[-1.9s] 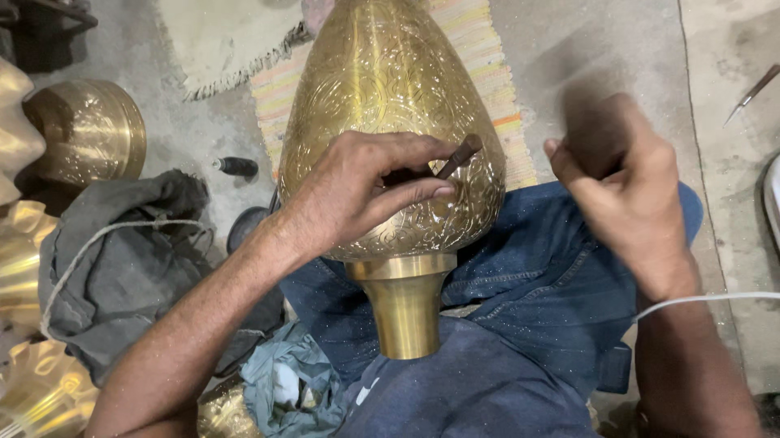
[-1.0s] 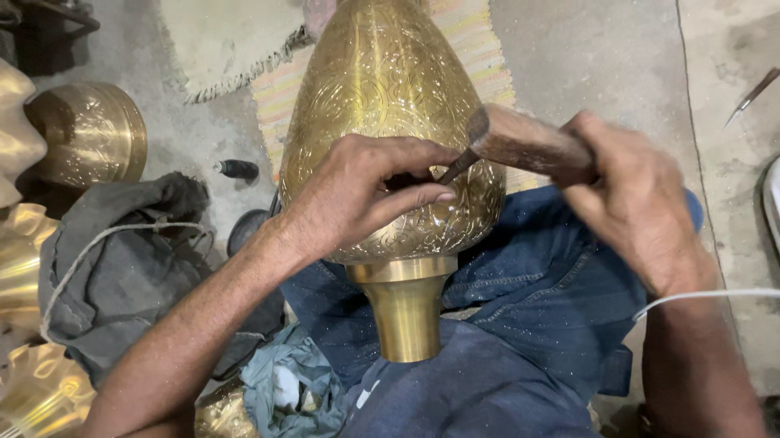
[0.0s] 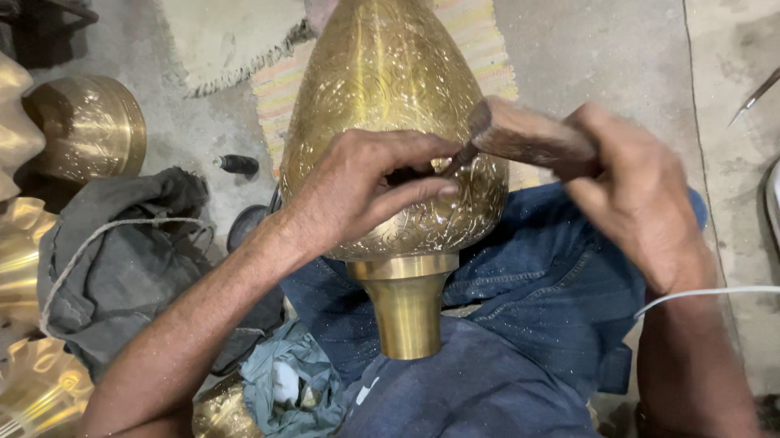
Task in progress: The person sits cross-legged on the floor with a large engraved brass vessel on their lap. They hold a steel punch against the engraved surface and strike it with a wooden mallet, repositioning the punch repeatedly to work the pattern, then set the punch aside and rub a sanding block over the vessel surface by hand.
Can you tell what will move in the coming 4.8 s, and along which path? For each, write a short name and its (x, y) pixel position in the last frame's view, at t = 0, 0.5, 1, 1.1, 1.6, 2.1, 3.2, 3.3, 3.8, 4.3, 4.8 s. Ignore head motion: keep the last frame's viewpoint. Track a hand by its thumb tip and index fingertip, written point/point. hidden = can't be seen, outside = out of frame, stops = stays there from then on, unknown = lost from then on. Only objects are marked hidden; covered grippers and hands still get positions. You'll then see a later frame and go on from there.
steel punch: (459, 161) (459, 165) (461, 163) (461, 152) (461, 151) (465, 153) (467, 146) (467, 147) (467, 145) (468, 141) (464, 153)
wooden mallet: (545, 141) (544, 143) (540, 143) (611, 109) (560, 125) (554, 133) (615, 101) (612, 105) (651, 84) (687, 83) (574, 128)
left hand: (444, 192)/(453, 157) (442, 195)/(450, 157) (442, 193)/(452, 153) (443, 189)/(452, 150) (441, 191)/(454, 152) (444, 192)/(454, 150) (447, 185)/(458, 145) (446, 185)/(457, 145) (445, 183)/(456, 145) stops
right hand: (568, 157)/(576, 129) (567, 158)/(570, 142) (557, 159)/(567, 143) (563, 148)/(580, 131) (577, 156)/(582, 128) (568, 147)/(576, 134) (567, 150)/(582, 127) (566, 147)/(581, 133) (575, 137)/(585, 125) (599, 122)/(609, 119) (587, 159)/(590, 130)

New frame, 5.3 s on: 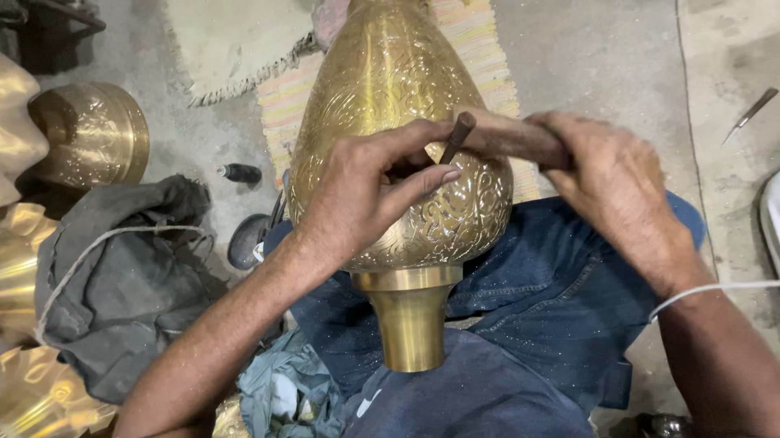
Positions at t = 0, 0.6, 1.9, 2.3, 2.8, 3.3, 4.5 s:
wooden mallet: (524, 140) (576, 121) (661, 79) (615, 86) (585, 110) (646, 76) (618, 84)
right hand: (547, 158)/(543, 127) (569, 138)/(580, 104) (586, 122)/(616, 111) (566, 144)/(587, 123) (563, 142)/(570, 118) (578, 128)/(595, 115) (560, 147)/(575, 125)

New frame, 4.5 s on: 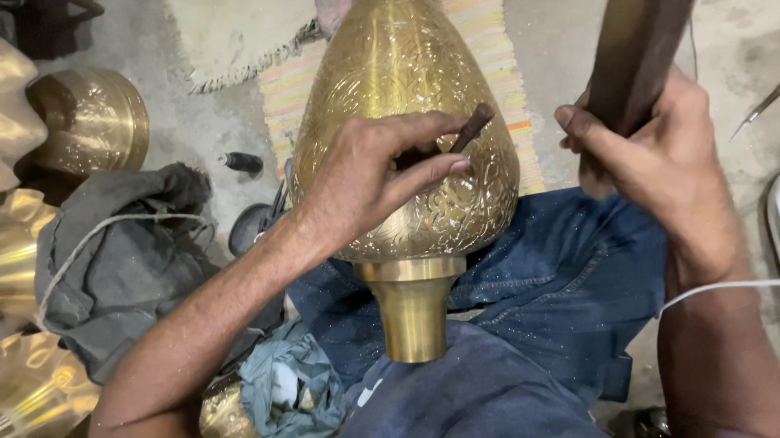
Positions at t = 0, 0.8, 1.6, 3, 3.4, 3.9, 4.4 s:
wooden mallet: (631, 73) (542, 112) (594, 95) (616, 73) (584, 80) (630, 63) (577, 80)
left hand: (455, 169)/(460, 125) (454, 173)/(461, 131) (447, 176)/(453, 137) stops
right hand: (568, 138)/(584, 116) (557, 141)/(575, 116) (562, 134)/(576, 113) (575, 120)/(592, 88) (569, 125)/(582, 99) (575, 103)/(607, 91) (593, 111)/(611, 84)

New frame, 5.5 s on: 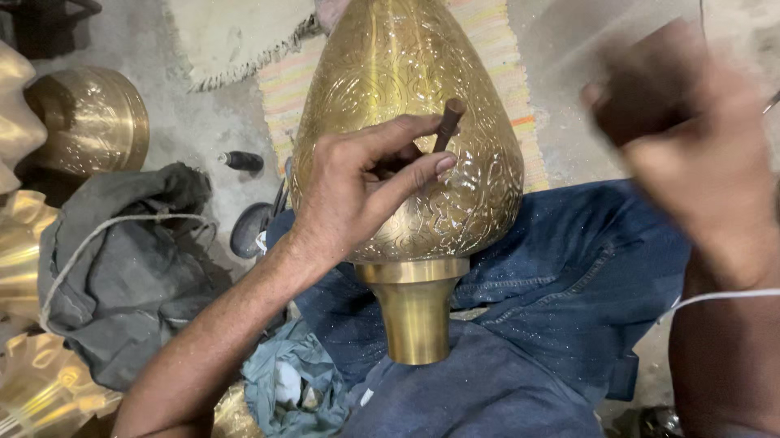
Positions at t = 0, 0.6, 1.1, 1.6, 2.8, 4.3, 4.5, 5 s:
steel punch: (446, 128) (451, 141) (229, 176) (281, 191) (418, 160) stops
wooden mallet: (646, 85) (538, 105) (717, 165) (703, 144) (489, 66) (541, 28) (533, 32) (563, 32)
left hand: (441, 171)/(444, 133) (444, 178)/(443, 137) (252, 163)/(242, 139) (292, 185)/(276, 169) (433, 193)/(408, 154) (432, 196)/(414, 155) (434, 193)/(413, 154) (434, 194)/(416, 160)
right hand: (602, 105)/(622, 87) (569, 121)/(583, 97) (660, 155)/(674, 154) (654, 168)/(663, 177) (537, 90)/(518, 26) (559, 95)/(570, 61) (546, 100)/(558, 57) (550, 101)/(558, 69)

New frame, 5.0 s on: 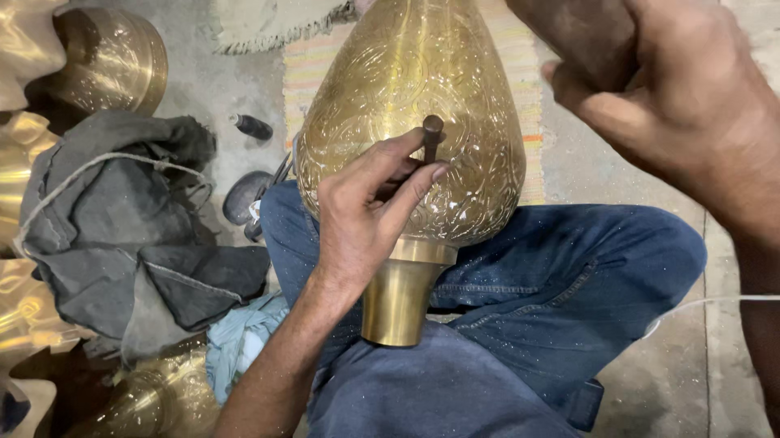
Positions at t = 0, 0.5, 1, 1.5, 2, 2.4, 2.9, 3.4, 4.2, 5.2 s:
wooden mallet: (583, 34) (590, 39) (569, 53) (503, 99) (503, 97) (555, 71) (503, 97) (516, 95) (530, 90) (525, 92)
left hand: (436, 175)/(424, 139) (435, 176)/(422, 137) (435, 175)/(422, 137) (433, 175)/(420, 139) (433, 175)/(423, 145) (433, 174)/(420, 138) (435, 171)/(424, 143) (435, 171)/(426, 137) (436, 169)/(427, 132) (437, 166)/(431, 121)
right hand: (560, 99)/(572, 68) (561, 88)/(576, 62) (567, 98)/(574, 66) (553, 111)/(570, 61) (549, 106)/(562, 80) (554, 103)/(563, 76) (546, 113)/(559, 68) (553, 108)/(583, 83) (575, 105)/(587, 82) (563, 105)/(581, 93)

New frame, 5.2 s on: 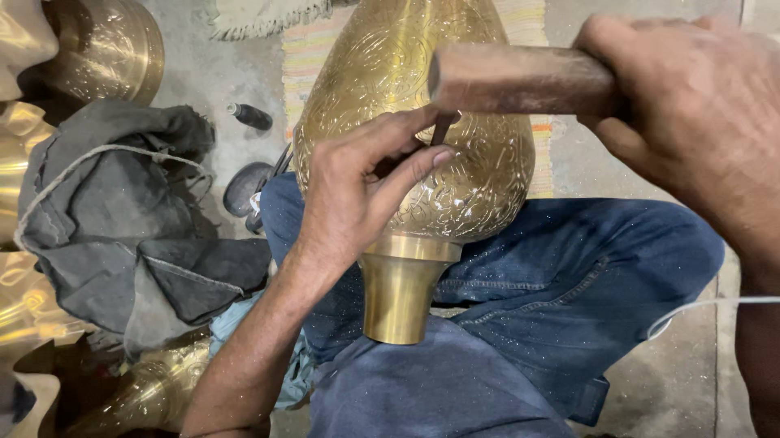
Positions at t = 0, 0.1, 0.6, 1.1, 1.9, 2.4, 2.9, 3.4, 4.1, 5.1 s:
large engraved brass vase: (414, 137) (414, 137) (414, 137) (414, 137) (414, 137) (414, 137) (406, 124) (408, 129) (413, 148) (413, 148)
steel punch: (441, 128) (445, 118) (445, 122) (440, 128) (443, 114) (444, 119) (203, 151) (298, 161) (454, 163) (473, 163)
wooden mallet: (536, 80) (578, 46) (564, 39) (532, 79) (621, 35) (547, 73) (525, 96) (561, 56) (535, 132) (579, 146)
left hand: (442, 160)/(436, 113) (441, 158)/(435, 113) (441, 161)/(436, 121) (442, 158)/(435, 117) (441, 156)/(435, 110) (445, 156)/(441, 113) (226, 149)/(211, 125) (320, 172)/(314, 147) (449, 188)/(454, 154) (450, 197)/(468, 164)
right hand: (578, 95)/(597, 81) (580, 103)/(600, 78) (580, 98)/(594, 71) (582, 90)/(597, 60) (585, 100)/(596, 77) (585, 96)/(587, 65) (508, 165)/(556, 83) (512, 141)/(582, 79) (546, 181)/(557, 122) (579, 178)/(610, 135)

